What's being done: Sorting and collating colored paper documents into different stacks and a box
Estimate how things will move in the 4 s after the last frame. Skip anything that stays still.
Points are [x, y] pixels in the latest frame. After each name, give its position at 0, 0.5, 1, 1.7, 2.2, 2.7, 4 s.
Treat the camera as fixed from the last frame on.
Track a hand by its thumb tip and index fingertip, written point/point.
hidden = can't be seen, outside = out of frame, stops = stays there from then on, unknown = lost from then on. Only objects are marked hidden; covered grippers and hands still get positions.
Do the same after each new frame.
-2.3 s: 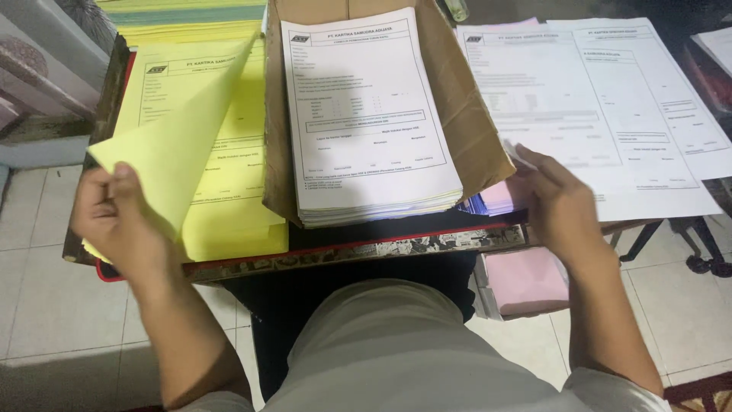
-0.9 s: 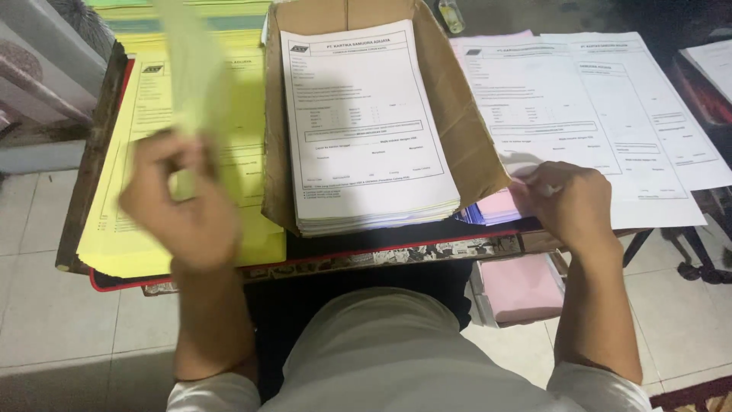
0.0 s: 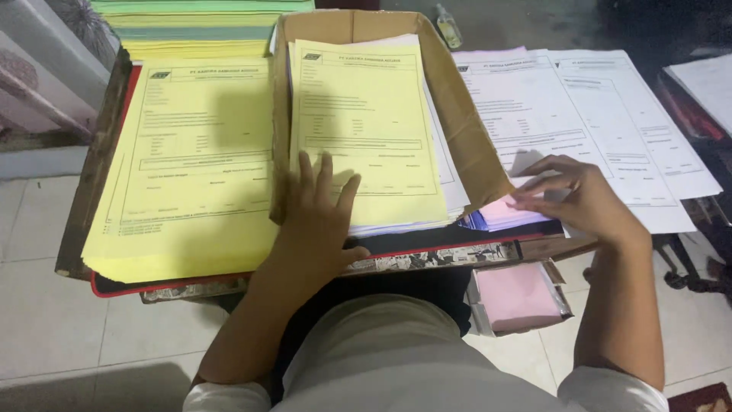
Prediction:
yellow form sheet: [364, 132] [373, 128] [362, 123] [361, 44] [356, 46] hidden hidden
pink form sheet: [503, 211] [547, 120] [426, 71] [356, 56] [361, 57] hidden hidden
white form sheet: [528, 126] [545, 70] [442, 75] [379, 153] [382, 152] [367, 128] [368, 127]
left hand: [367, 261]/[356, 176] [375, 253]/[372, 196] [361, 214]/[326, 162] [339, 181]/[308, 146] [368, 221]/[326, 161] [361, 219]/[325, 158] [347, 248]/[320, 155]
right hand: [519, 210]/[512, 193] [595, 139]/[595, 146] [454, 148]/[432, 128] [434, 169]/[483, 116] [430, 249]/[465, 142] [415, 225]/[462, 117] [511, 186]/[540, 127]

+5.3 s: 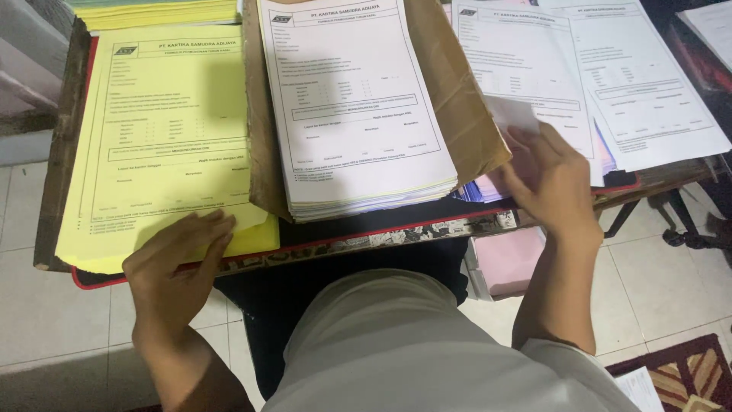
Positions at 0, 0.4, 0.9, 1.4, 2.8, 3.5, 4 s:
white form sheet: [526, 92] [536, 66] [540, 62] [524, 74] [608, 51] [353, 126] [358, 130]
yellow form sheet: [166, 140] [167, 144] [166, 139] [166, 136] [364, 111] [419, 50] [348, 12]
pink form sheet: [489, 185] [489, 185] [489, 185] [505, 173] [537, 59] [404, 44] [329, 19]
left hand: [226, 231]/[230, 227] [218, 215]/[215, 210] [211, 208]/[214, 203] [202, 204]/[211, 199] [428, 187]/[440, 181] [288, 142]/[278, 122] [292, 156]/[276, 130]
right hand: [505, 163]/[509, 129] [476, 180]/[494, 119] [501, 161]/[505, 117] [516, 153]/[528, 153] [575, 77]/[589, 77] [333, 243]/[315, 191] [415, 253]/[424, 137]

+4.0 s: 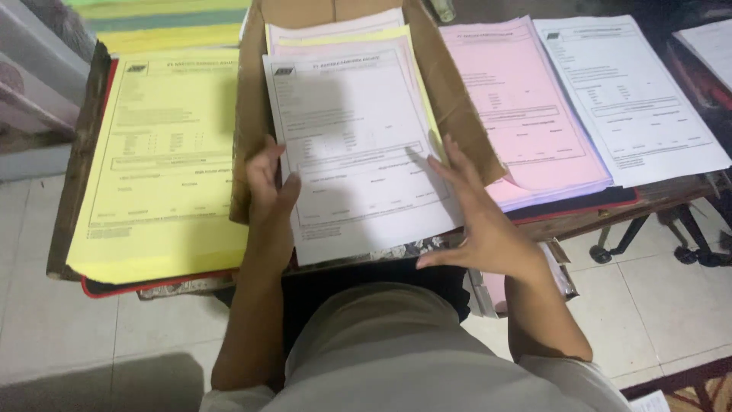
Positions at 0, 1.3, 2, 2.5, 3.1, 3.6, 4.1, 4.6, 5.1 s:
white form sheet: [359, 149] [352, 120] [358, 113] stops
white form sheet: [627, 97] [627, 97] [627, 97] [627, 97] [627, 97] [657, 83] [648, 100] [709, 79] [626, 74]
left hand: [296, 174]/[281, 149] [347, 216]/[281, 148] [304, 38]/[259, 5] [315, 20]/[314, 30] [235, 237]/[195, 178] [260, 250]/[207, 194] [256, 254]/[212, 198] [248, 253]/[204, 200] [232, 249]/[201, 199]
right hand: [415, 268]/[422, 156] [395, 215]/[438, 120] [414, 56]/[407, 58] [391, 48]/[392, 10] [606, 132]/[642, 94] [607, 151]/[642, 126] [696, 169]/[702, 175] [685, 153]/[657, 144] [507, 186]/[536, 138]

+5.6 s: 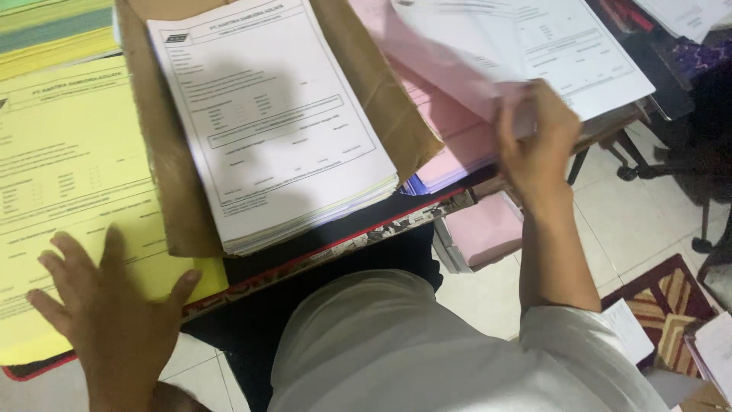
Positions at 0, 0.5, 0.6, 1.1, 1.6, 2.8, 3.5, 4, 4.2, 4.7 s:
yellow form sheet: [74, 189] [63, 200] [68, 201] [110, 106] [277, 108] [233, 14] hidden hidden hidden hidden
pink form sheet: [452, 74] [437, 116] [461, 105] [451, 88] [391, 61] [321, 242] hidden hidden hidden hidden
white form sheet: [463, 34] [407, 63] [426, 53] [454, 35] [412, 14] [268, 135] [262, 119] stops
left hand: [196, 274]/[113, 233] [141, 290]/[109, 230] [78, 315]/[74, 243] [206, 172]/[206, 161] [322, 184]/[335, 193] [265, 223]/[226, 183] [285, 236]/[240, 179] [291, 231]/[202, 171] [289, 238]/[217, 174] [285, 221]/[199, 164]
right hand: [503, 93]/[500, 101] [463, 125]/[466, 137] [499, 114]/[511, 127] [504, 80]/[500, 85] [466, 69]/[426, 53] [348, 172]/[381, 137] [333, 211]/[333, 128] [344, 219]/[354, 102] [347, 211]/[379, 78] [332, 209]/[365, 88]

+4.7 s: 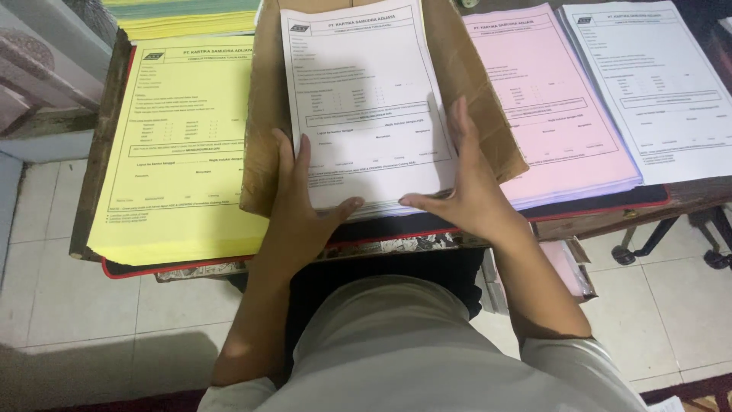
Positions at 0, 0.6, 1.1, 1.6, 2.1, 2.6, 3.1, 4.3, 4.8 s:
white form sheet: [650, 89] [650, 89] [650, 89] [667, 91] [678, 95] [696, 90] [706, 86] [563, 86] [573, 93]
left hand: [360, 203]/[302, 136] [337, 240]/[313, 181] [271, 208]/[226, 146] [284, 241]/[241, 149] [275, 225]/[248, 154] [272, 223]/[250, 158] [275, 221]/[252, 159] [186, 193]/[185, 193] [217, 187]/[213, 166]
right hand: [403, 203]/[466, 99] [512, 170]/[576, 119] [641, 148]/[704, 146] [644, 146]/[687, 158] [648, 145]/[694, 151] [671, 192]/[657, 147] [726, 155]/[722, 154] [524, 182]/[548, 148] [509, 184]/[514, 145]

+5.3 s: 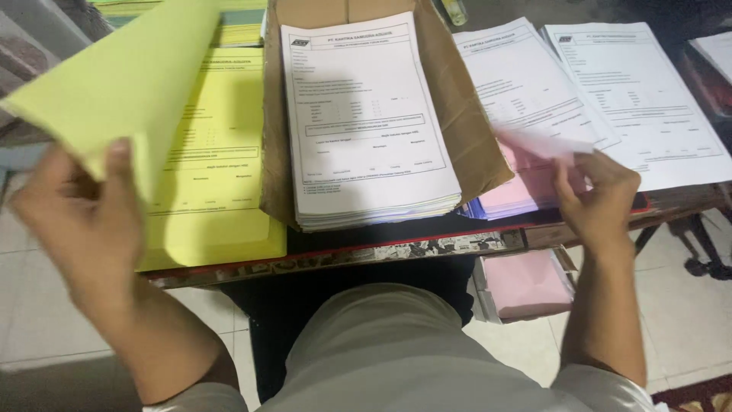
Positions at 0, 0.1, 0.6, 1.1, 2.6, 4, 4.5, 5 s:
yellow form sheet: [132, 86] [159, 100] [381, 120] [318, 197] hidden hidden hidden hidden
pink form sheet: [538, 149] [542, 108] [539, 82] [416, 40] hidden hidden hidden hidden
white form sheet: [532, 92] [524, 56] [609, 141] [381, 109] [357, 111] [368, 113] stops
yellow form sheet: [212, 166] [212, 166] [212, 166] [212, 166] [212, 166] [212, 166] [212, 166] [185, 149]
left hand: [120, 142]/[122, 148] [185, 133]/[181, 152] [421, 183]/[407, 171] [298, 156]/[289, 133] [350, 212]/[307, 146] [269, 236]/[208, 166] [254, 231]/[228, 175] [224, 235]/[233, 232]
right hand: [559, 156]/[562, 178] [579, 143]/[576, 168] [585, 144]/[586, 157] [369, 208]/[364, 199] [396, 208]/[440, 119] [618, 170]/[668, 149] [661, 170]/[670, 148] [662, 161]/[660, 145]

